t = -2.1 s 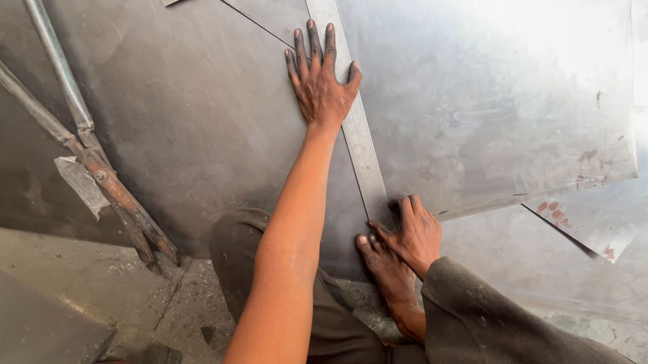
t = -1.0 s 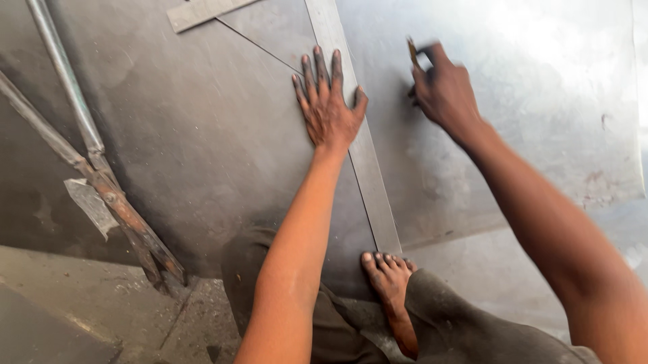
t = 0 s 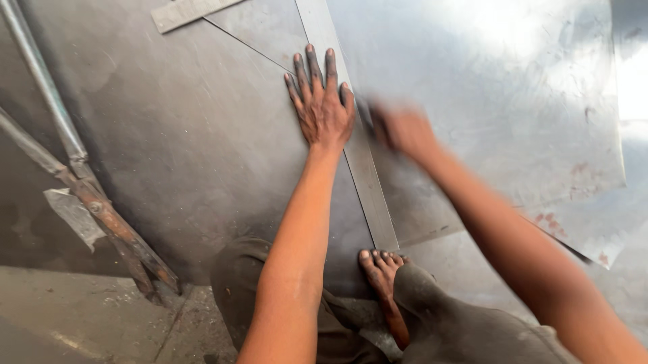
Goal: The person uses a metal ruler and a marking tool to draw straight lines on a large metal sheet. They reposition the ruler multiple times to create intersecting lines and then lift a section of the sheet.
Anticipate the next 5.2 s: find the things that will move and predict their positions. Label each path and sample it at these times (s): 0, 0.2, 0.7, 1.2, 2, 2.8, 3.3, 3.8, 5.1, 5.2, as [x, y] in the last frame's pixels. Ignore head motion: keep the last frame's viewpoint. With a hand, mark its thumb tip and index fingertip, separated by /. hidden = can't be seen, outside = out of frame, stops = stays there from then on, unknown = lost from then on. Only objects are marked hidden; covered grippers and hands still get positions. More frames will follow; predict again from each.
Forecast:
L-shaped metal ruler: [357, 147] [355, 144] [354, 142] [359, 154] [364, 145] [356, 137] [345, 122] [353, 140] [353, 144] [354, 138]
small yellow and black marking tool: [367, 113] [366, 82] [365, 1] [348, 47] hidden [395, 222] [394, 221] [392, 226] [397, 225] [414, 209]
left hand: [346, 84]/[329, 49] [348, 86]/[327, 52] [351, 87]/[327, 49] [346, 88]/[329, 55] [371, 139]/[345, 107] [365, 140]/[338, 107] [351, 83]/[322, 43] [348, 86]/[322, 59] [349, 85]/[322, 55] [349, 85]/[322, 49]
right hand: [372, 118]/[360, 93] [425, 274]/[407, 240] [369, 17]/outside [355, 83]/[358, 65] [416, 256]/[404, 233] [372, 240]/[397, 223] [370, 240]/[397, 220] [373, 245]/[396, 223] [382, 237]/[398, 220] [403, 212]/[410, 199]

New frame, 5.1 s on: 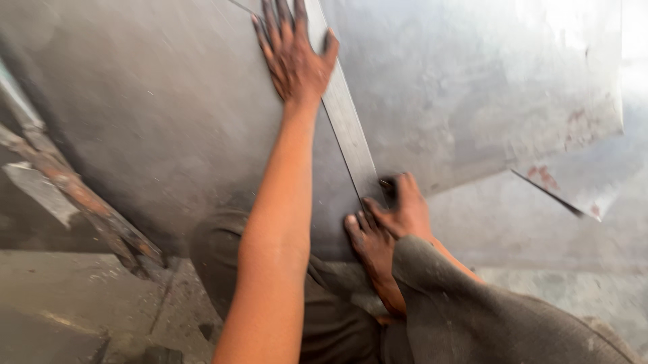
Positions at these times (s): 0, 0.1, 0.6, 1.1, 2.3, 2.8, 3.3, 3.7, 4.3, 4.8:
L-shaped metal ruler: [336, 99] [337, 93] [337, 93] [340, 102] [344, 109] [342, 106] [345, 120] [344, 112] [334, 113] [331, 105]
small yellow and black marking tool: [387, 185] [403, 166] outside [328, 1] [384, 185] outside outside [416, 189] [374, 184] [372, 184]
left hand: [329, 31]/outside [328, 31]/outside [330, 36]/outside [326, 34]/outside [339, 58]/[305, 16] [339, 60]/[305, 15] [334, 61]/[309, 20] [337, 56]/[302, 15] [327, 58]/[292, 18] [327, 58]/[293, 16]
right hand: [371, 198]/[388, 179] [392, 170]/[399, 157] outside [345, 49]/[341, 33] [362, 204]/[388, 188] outside [340, 30]/[338, 15] [429, 199]/[425, 190] [354, 206]/[379, 188] [353, 205]/[377, 187]

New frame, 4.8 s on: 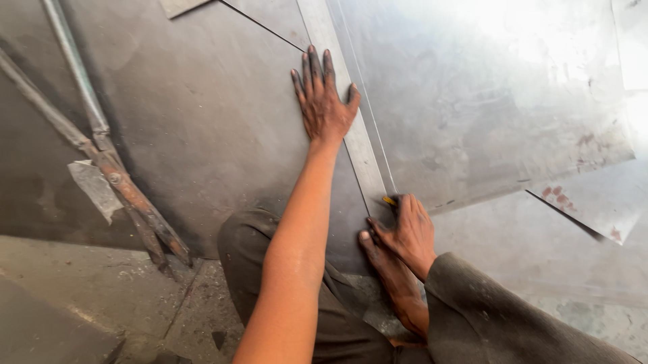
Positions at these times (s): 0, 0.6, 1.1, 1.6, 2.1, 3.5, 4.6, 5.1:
L-shaped metal ruler: [354, 126] [356, 135] [356, 135] [355, 129] [354, 129] [339, 71] [334, 48] [337, 53]
small yellow and black marking tool: [390, 201] [390, 204] [391, 204] [391, 201] [397, 61] [390, 178] [383, 162] [386, 168]
left hand: [352, 86]/[325, 50] [352, 88]/[328, 52] [353, 88]/[329, 51] [353, 87]/[330, 49] [353, 88]/[330, 50] [360, 122]/[345, 80] [342, 41]/outside [344, 45]/[315, 0]
right hand: [371, 220]/[395, 204] [370, 223]/[396, 210] [372, 222]/[397, 207] [372, 220]/[397, 205] [401, 65]/[398, 57] [397, 185]/[385, 162] [361, 181]/[387, 154] [364, 188]/[389, 161]

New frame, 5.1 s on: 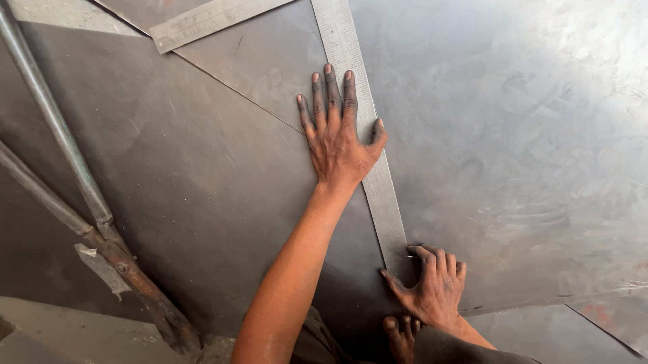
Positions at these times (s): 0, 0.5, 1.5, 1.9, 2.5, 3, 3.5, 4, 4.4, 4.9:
L-shaped metal ruler: [368, 126] [367, 127] [314, 134] [313, 136] [310, 147] [313, 136] [309, 145] [301, 151] [219, 200] [257, 220]
small yellow and black marking tool: [413, 254] [399, 27] [491, 319] hidden hidden hidden hidden [631, 361] outside [586, 356]
rectangular scribed metal sheet: [506, 142] [506, 142] [506, 142] [506, 142] [539, 45] [514, 71] [522, 66] [574, 73] [584, 107] [581, 108]
left hand: [377, 122]/[347, 74] [376, 122]/[345, 73] [321, 195]/[298, 178] [368, 263]/[330, 247] [357, 261]/[319, 243] [360, 251]/[325, 233] [350, 258]/[313, 238] [330, 263]/[291, 246] [250, 280]/[226, 279] [242, 294]/[230, 292]
right hand: [386, 273]/[417, 247] [402, 50]/[399, 25] [470, 310]/[480, 282] [486, 322]/[498, 306] [510, 350]/[521, 336] [509, 356]/[517, 345] [506, 351]/[511, 343] outside/[644, 330] [647, 363]/[639, 363] [577, 339]/[566, 337]

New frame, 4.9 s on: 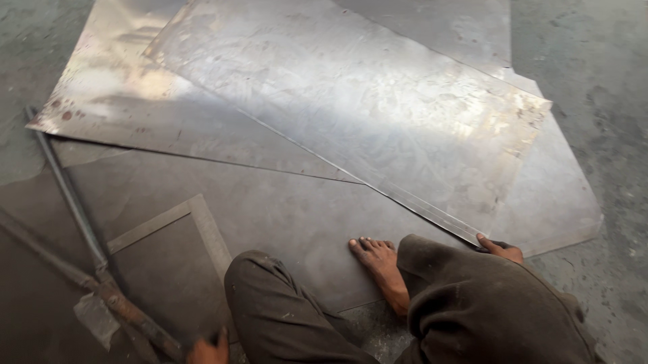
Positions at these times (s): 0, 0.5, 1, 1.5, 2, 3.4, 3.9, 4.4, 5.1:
L-shaped metal ruler: [216, 253] [212, 249] [212, 249] [212, 249] [212, 249] [212, 249] [213, 249] [161, 262] [367, 134]
small yellow and black marking tool: [496, 245] hidden hidden hidden [366, 181] [386, 218] [424, 206] [411, 114] hidden
rectangular scribed metal sheet: [354, 106] [367, 122] [327, 121] [293, 145] [297, 139] [267, 145] [282, 144] stops
left hand: [213, 306]/[204, 315] [320, 155]/[316, 166] [352, 167]/[346, 176] [404, 128]/[407, 128] [121, 316]/[92, 360] [206, 306]/[198, 315] outside outside [242, 175]/[250, 177]
right hand: [478, 234]/[481, 244] [483, 229]/[485, 240] [478, 213]/[483, 219] [402, 188]/[398, 194] [364, 170]/[363, 180] [381, 202]/[381, 209] [411, 200]/[419, 204] [418, 115]/[410, 112] [393, 176]/[390, 172]

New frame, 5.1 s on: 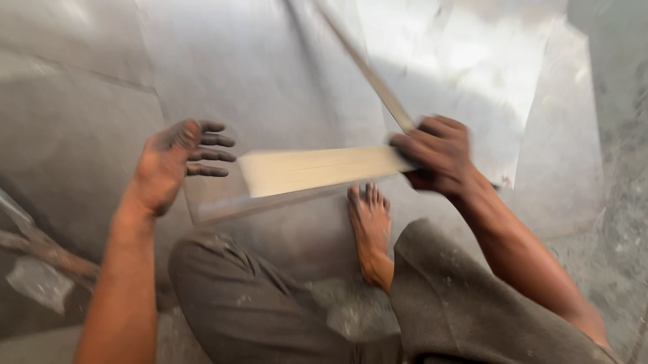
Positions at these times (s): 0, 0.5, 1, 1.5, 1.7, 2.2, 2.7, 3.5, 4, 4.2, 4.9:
L-shaped metal ruler: [375, 86] [363, 102] [366, 94] [364, 80] [363, 80] [359, 80] [355, 74] [357, 74] [365, 63] [425, 62] hidden
rectangular scribed metal sheet: [268, 86] [268, 86] [268, 86] [268, 86] [268, 86] [268, 86] [268, 86] [268, 86] [268, 86] [268, 86] [239, 25]
left hand: [202, 131]/[215, 130] [290, 210]/[285, 180] [280, 210]/[283, 191] [283, 209]/[284, 193] [283, 208]/[283, 195] [279, 210]/[282, 195] [280, 201]/[283, 195] [279, 199]/[283, 197] [274, 172]/[277, 152] [275, 135]/[265, 122] [287, 179]/[293, 186]
right hand: [399, 151]/[396, 145] [377, 185]/[361, 155] [373, 188]/[362, 171] [373, 189]/[363, 171] [372, 190]/[364, 173] [373, 188]/[361, 168] [375, 188]/[359, 165] [376, 187]/[361, 165] [363, 171]/[359, 150] [369, 161]/[383, 147] [414, 93]/[412, 106]

